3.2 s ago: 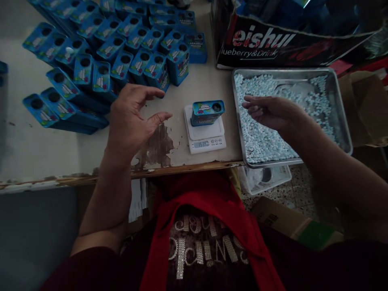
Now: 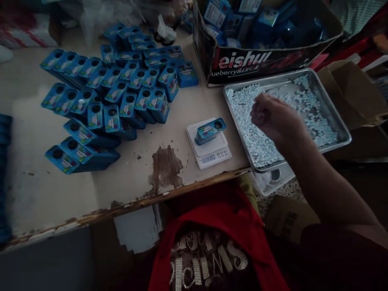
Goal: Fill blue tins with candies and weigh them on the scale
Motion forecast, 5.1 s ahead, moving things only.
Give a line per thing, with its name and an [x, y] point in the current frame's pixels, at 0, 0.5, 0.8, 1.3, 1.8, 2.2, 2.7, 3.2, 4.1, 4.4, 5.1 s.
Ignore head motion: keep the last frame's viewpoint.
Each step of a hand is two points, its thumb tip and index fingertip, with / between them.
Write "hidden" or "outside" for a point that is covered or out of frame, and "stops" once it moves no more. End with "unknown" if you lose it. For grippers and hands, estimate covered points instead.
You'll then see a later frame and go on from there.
blue candy tin: [210, 132] [210, 132] [210, 132] [210, 132] [210, 132] [210, 132] [209, 131] [215, 119] [216, 116] [214, 120] [213, 120]
handful of pale blue candies: [259, 113] [258, 126] [238, 114] [242, 117] [240, 124] [238, 121] [234, 122] [243, 127] [242, 131] [234, 130] [232, 130]
right hand: [250, 103]/[254, 109] [252, 117]/[255, 118] [225, 127]/[227, 121] [221, 114]/[229, 110] [226, 121]/[227, 117] [225, 114]/[232, 114] [219, 116]/[225, 117] [240, 119]/[239, 118] [238, 118]/[236, 121] [229, 118]/[229, 122] [232, 126]/[231, 122]

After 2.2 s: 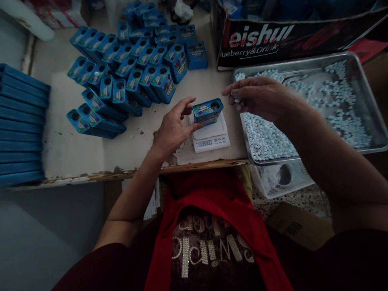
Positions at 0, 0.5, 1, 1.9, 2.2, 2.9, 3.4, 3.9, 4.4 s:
blue candy tin: [207, 112] [207, 113] [215, 100] [216, 96] [214, 100] [214, 101] [186, 94] outside hidden
handful of pale blue candies: [236, 100] [232, 102] [245, 112] [241, 114] [233, 113] [233, 114] hidden hidden hidden
left hand: [207, 124]/[196, 99] [207, 124]/[197, 100] [214, 111]/[220, 103] [213, 108]/[226, 101] [211, 108]/[223, 98] [210, 108]/[222, 99] [183, 96]/[170, 85] outside unknown
right hand: [223, 92]/[230, 93] [217, 94]/[223, 95] [243, 102]/[242, 101] [237, 98]/[237, 103] [228, 98]/[231, 105] [233, 109]/[233, 105] [253, 90]/[245, 101] unknown

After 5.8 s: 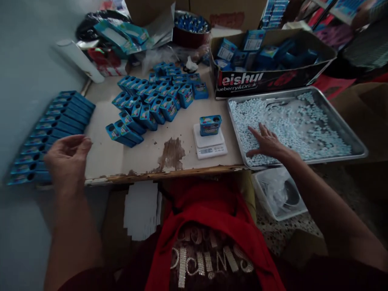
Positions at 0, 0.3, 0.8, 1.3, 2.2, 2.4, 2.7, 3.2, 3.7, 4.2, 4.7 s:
handful of pale blue candies: hidden hidden [258, 134] [271, 134] [232, 113] [228, 110] [223, 108] [221, 112] [224, 108] [224, 111] [248, 106]
right hand: [245, 153]/[248, 128] [240, 144]/[235, 123] [245, 137]/[247, 135] [248, 131]/[247, 134] [224, 106]/[230, 111] [218, 108]/[225, 110] [211, 117]/[218, 115] [211, 109]/[217, 114] [211, 109]/[213, 114] [212, 116]/[212, 117] [239, 91]/[241, 104]

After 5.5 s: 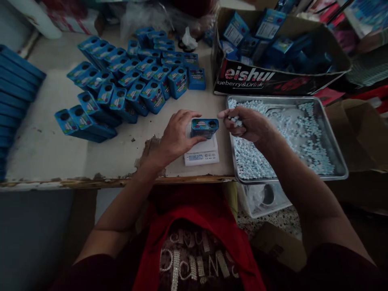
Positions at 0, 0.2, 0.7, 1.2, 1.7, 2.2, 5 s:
bunch of blue tins: [111, 85] [111, 85] [111, 85] [111, 85] [111, 85] [111, 85] [121, 96]
handful of pale blue candies: [235, 122] [233, 121] [226, 128] [234, 120] hidden hidden hidden
left hand: [207, 138]/[202, 117] [205, 138]/[202, 117] [203, 137]/[201, 117] [203, 130]/[195, 117] [186, 129]/[176, 121] [202, 135]/[195, 114] [123, 52]/[140, 65]
right hand: [223, 113]/[221, 116] [219, 112]/[219, 117] [215, 123]/[210, 114] [221, 111]/[224, 111] [209, 151]/[208, 146] [218, 124]/[214, 121] [245, 122]/[249, 123]

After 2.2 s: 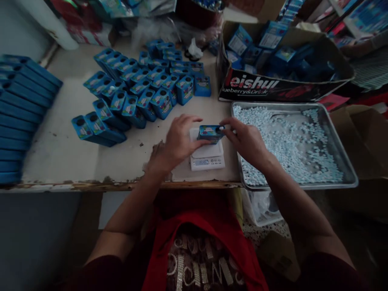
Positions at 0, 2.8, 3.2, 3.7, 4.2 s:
bunch of blue tins: [123, 94] [134, 104] [144, 105] stops
handful of pale blue candies: hidden [252, 133] [250, 140] [253, 147] [230, 120]
left hand: [210, 140]/[204, 121] [137, 63]/[151, 74] [119, 54]/[119, 53] [191, 135]/[189, 130] [182, 131]/[186, 128]
right hand: [225, 131]/[222, 127] [252, 129]/[256, 130] [244, 127]/[248, 137] [244, 138]/[246, 139] [213, 125]/[220, 126]

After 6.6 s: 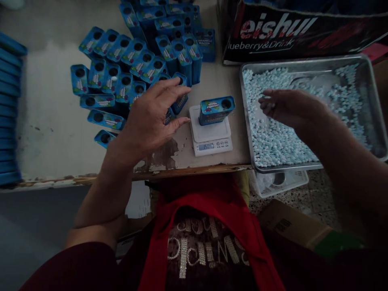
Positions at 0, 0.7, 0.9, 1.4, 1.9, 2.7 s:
handful of pale blue candies: [267, 103] [251, 92] [244, 100] [243, 91] [270, 113] [252, 90]
left hand: [193, 114]/[191, 88] [211, 112]/[212, 85] [211, 117]/[210, 86] [206, 120]/[202, 87] [208, 117]/[208, 84] [208, 118]/[207, 87]
right hand: [258, 99]/[265, 94] [237, 86]/[241, 84] [229, 93]/[229, 93] [227, 108]/[229, 94] [262, 105]/[267, 104] [243, 88]/[245, 80]

